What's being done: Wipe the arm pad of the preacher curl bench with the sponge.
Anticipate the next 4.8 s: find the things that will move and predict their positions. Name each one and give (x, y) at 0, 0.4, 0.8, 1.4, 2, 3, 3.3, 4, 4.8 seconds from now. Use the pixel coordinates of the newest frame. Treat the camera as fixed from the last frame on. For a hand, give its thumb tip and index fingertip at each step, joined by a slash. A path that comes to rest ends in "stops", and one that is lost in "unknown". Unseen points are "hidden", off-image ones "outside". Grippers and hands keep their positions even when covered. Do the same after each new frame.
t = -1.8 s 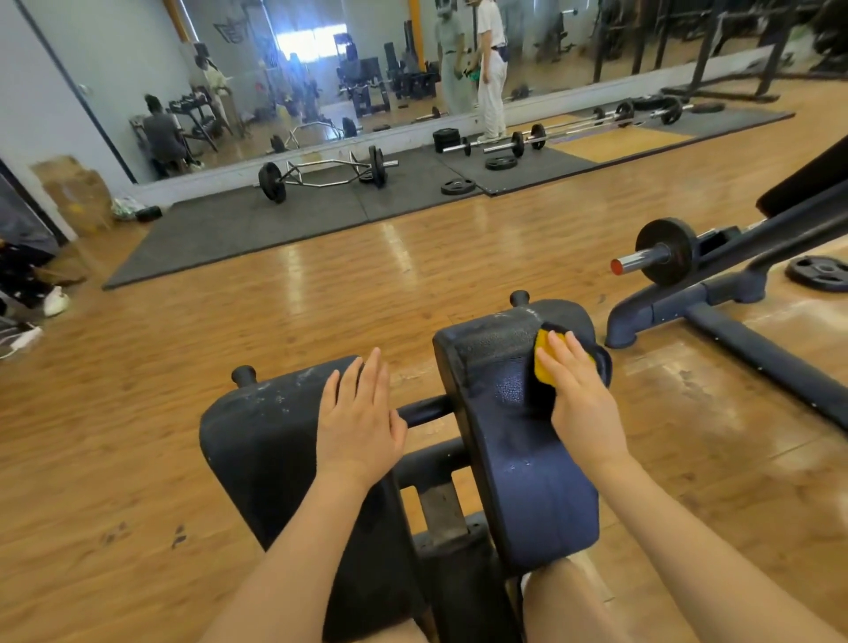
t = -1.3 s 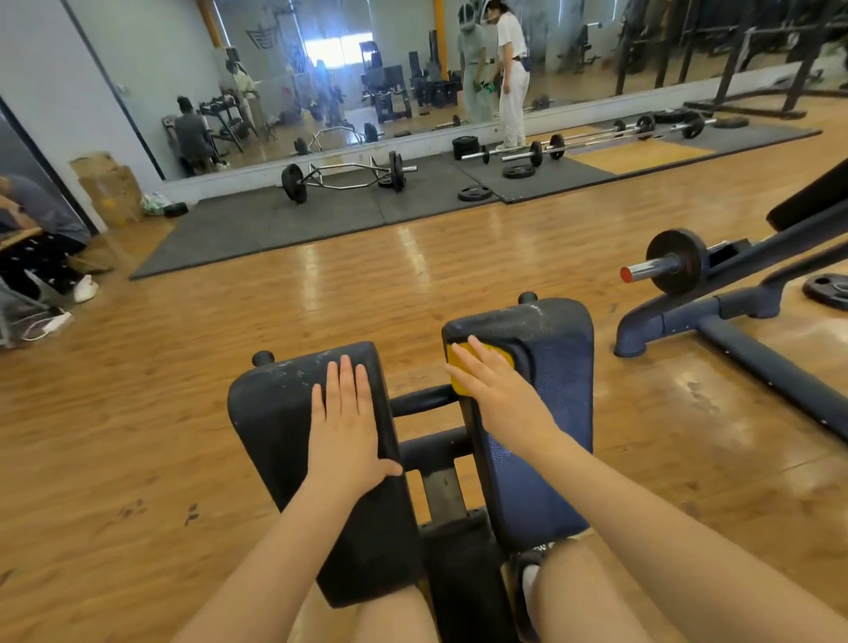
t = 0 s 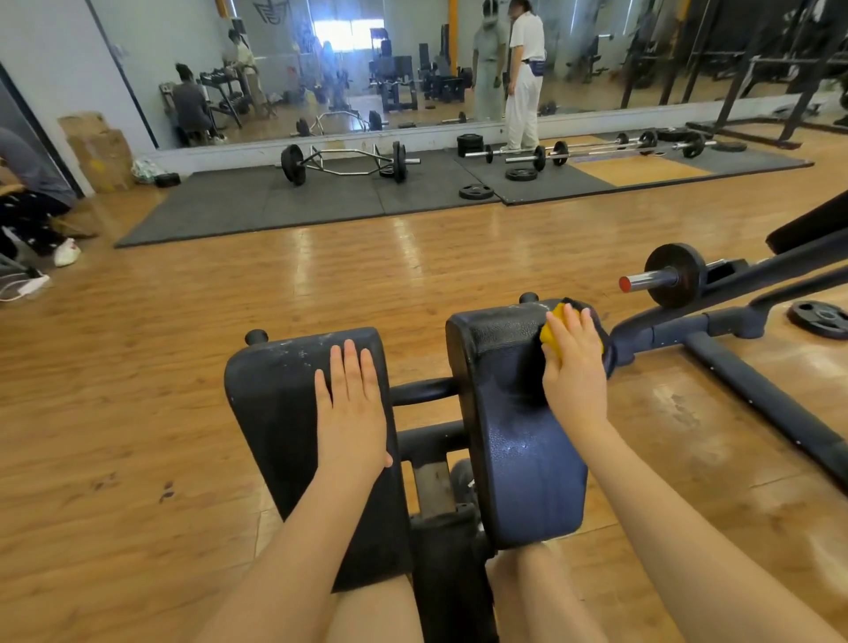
yellow and black sponge: (556, 331) (513, 380) (486, 352) (489, 379) (572, 377) (484, 394) (554, 391) (565, 411) (529, 447)
right hand: (550, 344)/(551, 311) (507, 405)/(502, 358) (481, 377)/(469, 338) (495, 411)/(476, 363) (592, 400)/(566, 360) (501, 423)/(478, 377) (573, 414)/(544, 377) (586, 429)/(556, 398) (551, 464)/(517, 429)

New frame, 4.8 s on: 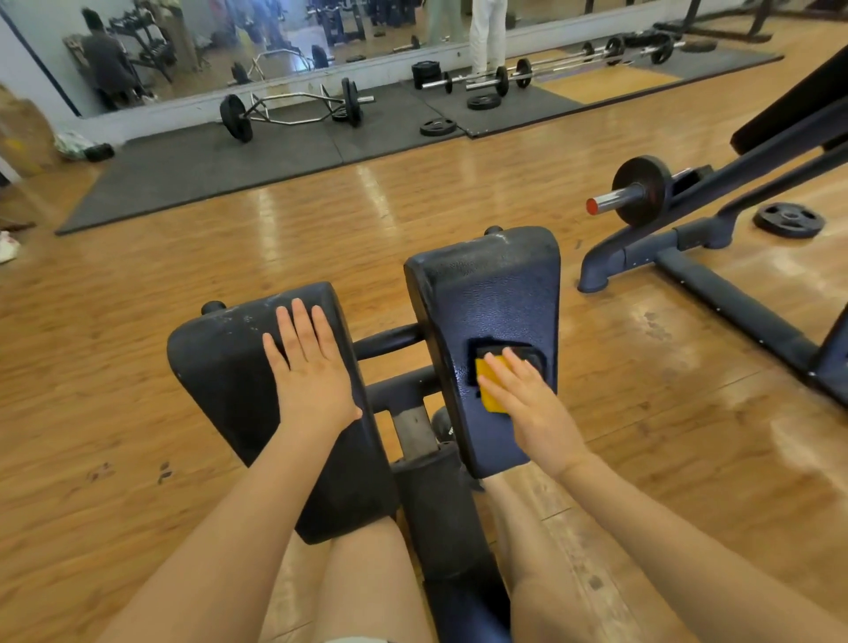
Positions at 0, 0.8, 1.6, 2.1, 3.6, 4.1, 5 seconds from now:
yellow and black sponge: (494, 381) (473, 414) (497, 424) (476, 450) (494, 281) (447, 277) (504, 240)
left hand: (365, 396)/(303, 303) (364, 399)/(305, 304) (363, 400)/(308, 304) (364, 399)/(306, 305) (372, 350)/(329, 287) (362, 323)/(350, 310) (359, 326)/(349, 320)
right hand: (518, 394)/(481, 365) (494, 433)/(455, 402) (527, 445)/(483, 417) (481, 461)/(453, 448) (516, 306)/(486, 265) (449, 296)/(433, 264) (499, 251)/(479, 233)

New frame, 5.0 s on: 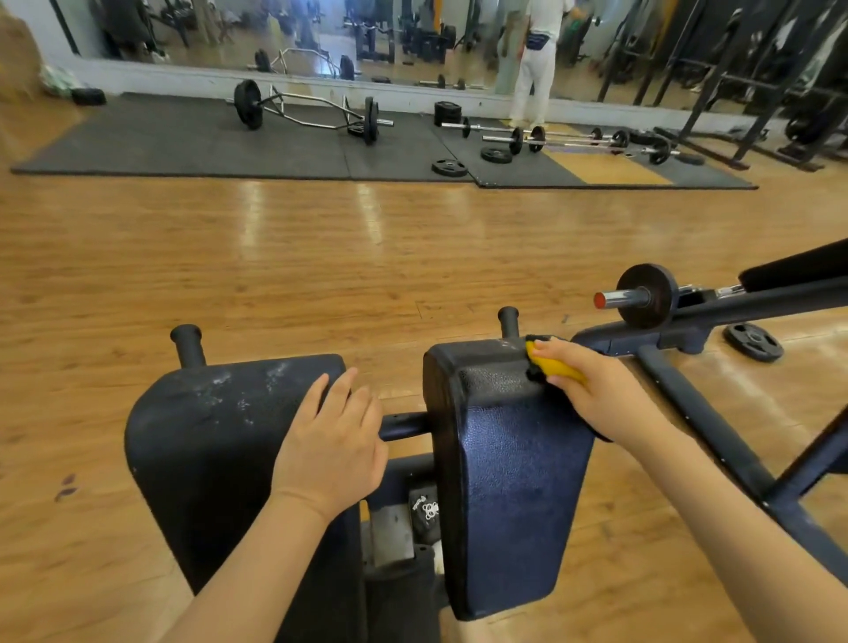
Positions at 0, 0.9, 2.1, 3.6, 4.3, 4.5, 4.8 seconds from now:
yellow and black sponge: (554, 365) (504, 336) (503, 326) (561, 355) (534, 328) (519, 346) (542, 351)
left hand: (374, 432)/(358, 413) (374, 431)/(354, 425) (375, 430)/(361, 406) (375, 433)/(358, 414) (372, 436)/(355, 415) (372, 435)/(361, 416) (332, 427)/(320, 390)
right hand: (546, 375)/(526, 348) (494, 337)/(482, 322) (489, 333)/(499, 338) (542, 352)/(534, 345) (525, 321)/(521, 321) (509, 342)/(509, 346) (538, 351)/(522, 331)

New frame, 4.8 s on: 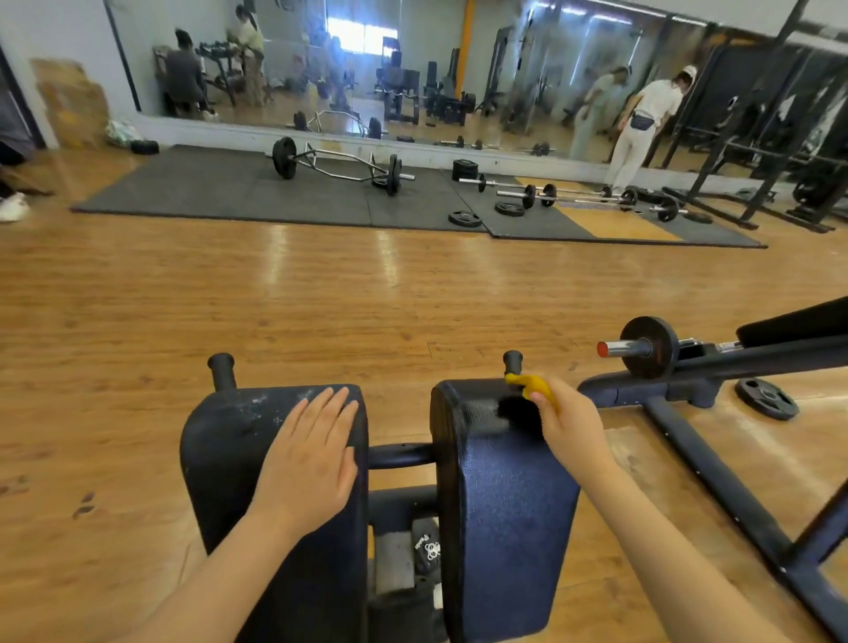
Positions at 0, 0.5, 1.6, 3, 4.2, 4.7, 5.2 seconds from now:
yellow and black sponge: (534, 388) (472, 398) (518, 361) (521, 392) (492, 409) (484, 442) (469, 416)
right hand: (531, 388)/(517, 370) (469, 395)/(463, 388) (515, 363)/(508, 361) (506, 408)/(501, 370) (476, 417)/(484, 383) (475, 462)/(480, 416) (466, 420)/(466, 392)

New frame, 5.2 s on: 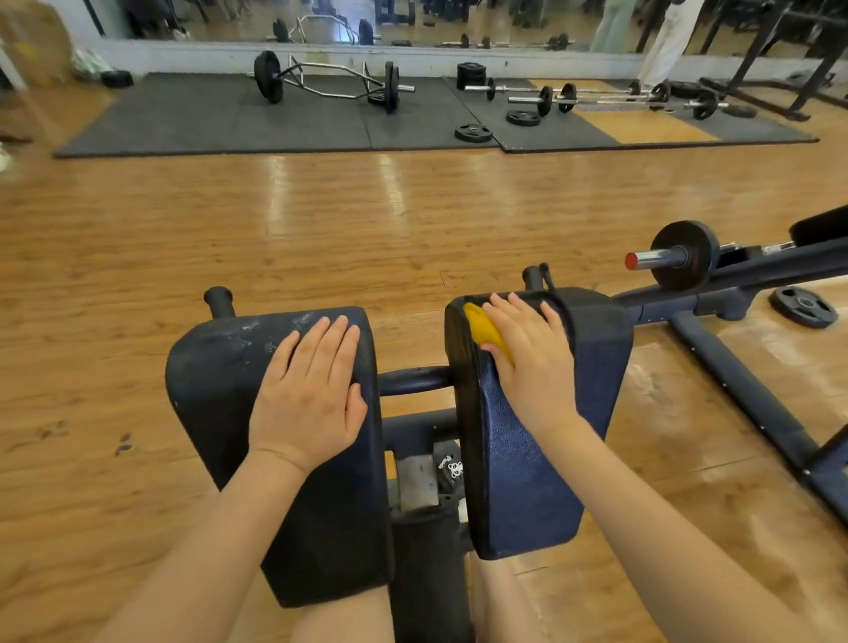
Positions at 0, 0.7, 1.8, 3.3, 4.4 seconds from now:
yellow and black sponge: (489, 331) (539, 343) (630, 339) (627, 348) (610, 433)
left hand: (350, 379)/(340, 329) (354, 380)/(339, 335) (575, 363)/(562, 307) stops
right hand: (486, 336)/(485, 306) (532, 352)/(538, 313) (627, 332)/(619, 312) (626, 341)/(617, 322) (611, 418)/(592, 403)

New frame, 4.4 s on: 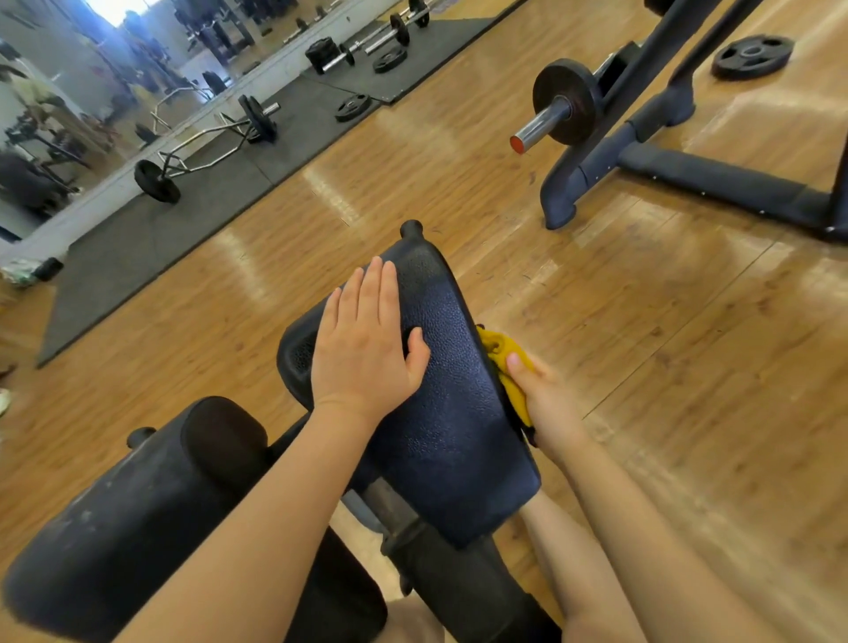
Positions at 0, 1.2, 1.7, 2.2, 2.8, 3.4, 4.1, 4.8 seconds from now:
yellow and black sponge: (507, 366) (457, 267) (522, 399) (500, 364) (499, 361) (537, 409) (290, 392) (374, 452)
left hand: (412, 327)/(377, 271) (411, 328)/(377, 273) (412, 327)/(376, 271) (412, 327)/(378, 273) (412, 327)/(379, 272) (400, 378)/(380, 300) (205, 528)/(145, 482) (207, 528)/(139, 485)
right hand: (495, 353)/(480, 344) (452, 267)/(431, 262) (520, 386)/(498, 381) (487, 369)/(484, 349) (486, 368)/(487, 334) (524, 420)/(524, 377) (285, 394)/(284, 381) (414, 462)/(369, 448)

